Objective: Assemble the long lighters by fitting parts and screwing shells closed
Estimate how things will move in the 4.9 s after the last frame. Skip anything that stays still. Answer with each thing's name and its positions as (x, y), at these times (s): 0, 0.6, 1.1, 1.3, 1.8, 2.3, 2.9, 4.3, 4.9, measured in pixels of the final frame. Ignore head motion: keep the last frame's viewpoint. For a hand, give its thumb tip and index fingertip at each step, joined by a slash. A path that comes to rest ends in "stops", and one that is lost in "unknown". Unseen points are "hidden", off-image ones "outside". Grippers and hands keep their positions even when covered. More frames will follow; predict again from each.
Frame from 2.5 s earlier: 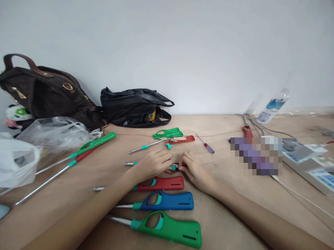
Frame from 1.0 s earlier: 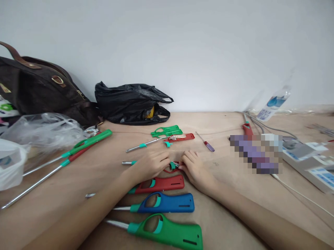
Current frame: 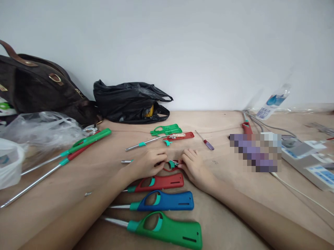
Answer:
left hand: (163, 161)/(165, 166) (164, 161)/(165, 166) (165, 160)/(165, 167) (165, 160)/(169, 165) (165, 163)/(166, 169) (167, 166)/(165, 169) (168, 169)/(167, 174) (163, 166)/(163, 170) (164, 166)/(163, 172)
right hand: (181, 162)/(181, 168) (180, 162)/(180, 169) (179, 163)/(181, 168) (179, 163)/(181, 168) (179, 164)/(181, 168) (178, 166)/(181, 172) (184, 170)/(183, 173) (177, 165)/(178, 170) (177, 165)/(179, 170)

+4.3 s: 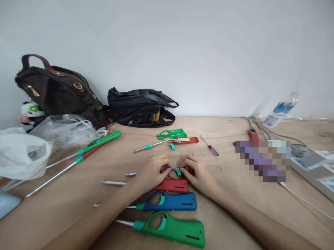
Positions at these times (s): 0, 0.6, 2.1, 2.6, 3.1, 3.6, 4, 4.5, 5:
left hand: (168, 168)/(168, 172) (169, 168)/(169, 175) (165, 160)/(163, 164) (160, 170)/(161, 176) (157, 171)/(158, 174) (160, 169)/(158, 175) stops
right hand: (182, 168)/(183, 172) (182, 168)/(184, 173) (183, 173)/(181, 176) (183, 173)/(181, 177) (181, 170)/(179, 175) (183, 154)/(178, 156) (186, 149)/(181, 151) (185, 193)/(183, 190) (193, 163)/(192, 165)

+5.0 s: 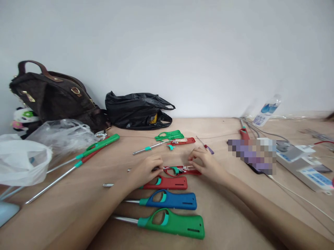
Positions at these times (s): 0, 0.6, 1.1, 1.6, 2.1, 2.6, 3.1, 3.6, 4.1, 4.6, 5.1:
red lighter shell cover: (183, 142) (183, 143) (184, 140) (177, 145) (174, 145) (175, 145) (176, 145) (178, 145) (172, 148) (172, 147) (178, 142)
right hand: (191, 162)/(190, 164) (190, 143)/(189, 144) (193, 134)/(190, 135) (181, 145)/(179, 145) (175, 146)/(174, 144) (177, 148)/(172, 144) (178, 149)/(175, 144) (179, 148)/(176, 143) (175, 152)/(170, 147) (174, 151)/(169, 150) (178, 144)/(174, 140)

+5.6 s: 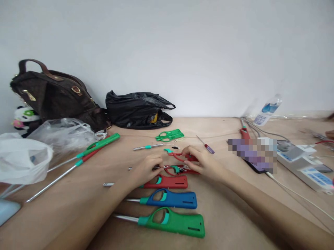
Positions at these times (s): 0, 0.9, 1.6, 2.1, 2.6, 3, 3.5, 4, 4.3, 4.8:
red long lighter body with metal nozzle: (176, 170) (174, 172) (175, 172) (173, 171) (173, 171) (173, 171) (176, 170) (177, 169) (177, 169) (174, 163)
red lighter shell cover: (185, 158) (179, 168) (181, 166) (179, 168) (179, 169) (179, 169) (182, 168) (182, 167) (183, 167) (179, 162)
left hand: (161, 167)/(161, 172) (159, 169)/(165, 162) (160, 169)/(165, 164) (159, 170)/(165, 167) (161, 169)/(164, 171) (161, 168)/(165, 170) (162, 166)/(163, 171) (162, 167)/(163, 169) (162, 165)/(165, 168) (156, 162)/(166, 162)
right hand: (186, 162)/(183, 160) (180, 174)/(179, 167) (184, 170)/(184, 166) (180, 174)/(178, 169) (179, 175)/(175, 170) (179, 175)/(174, 170) (182, 174)/(176, 168) (189, 171)/(184, 166) (190, 174)/(187, 169) (187, 168)/(184, 166)

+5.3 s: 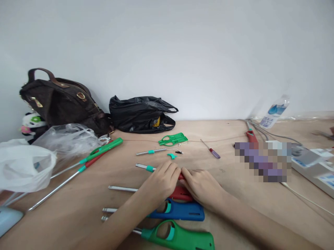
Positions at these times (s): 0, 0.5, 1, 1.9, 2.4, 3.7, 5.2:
red long lighter body with metal nozzle: (181, 177) (184, 170) (186, 168) (186, 173) (186, 172) (183, 168) (178, 170)
red lighter shell cover: (182, 176) (185, 169) (187, 167) (187, 172) (186, 171) (184, 167) (185, 169)
left hand: (175, 175)/(178, 176) (165, 166)/(168, 160) (161, 163)/(164, 162) (172, 171)/(177, 171) (171, 171)/(177, 175) (183, 171)/(188, 170) (180, 172)/(179, 175)
right hand: (180, 180)/(183, 180) (183, 173)/(187, 174) (186, 169)/(190, 172) (186, 173)/(192, 177) (186, 173)/(190, 177) (188, 172)/(187, 168) (228, 166)/(225, 168)

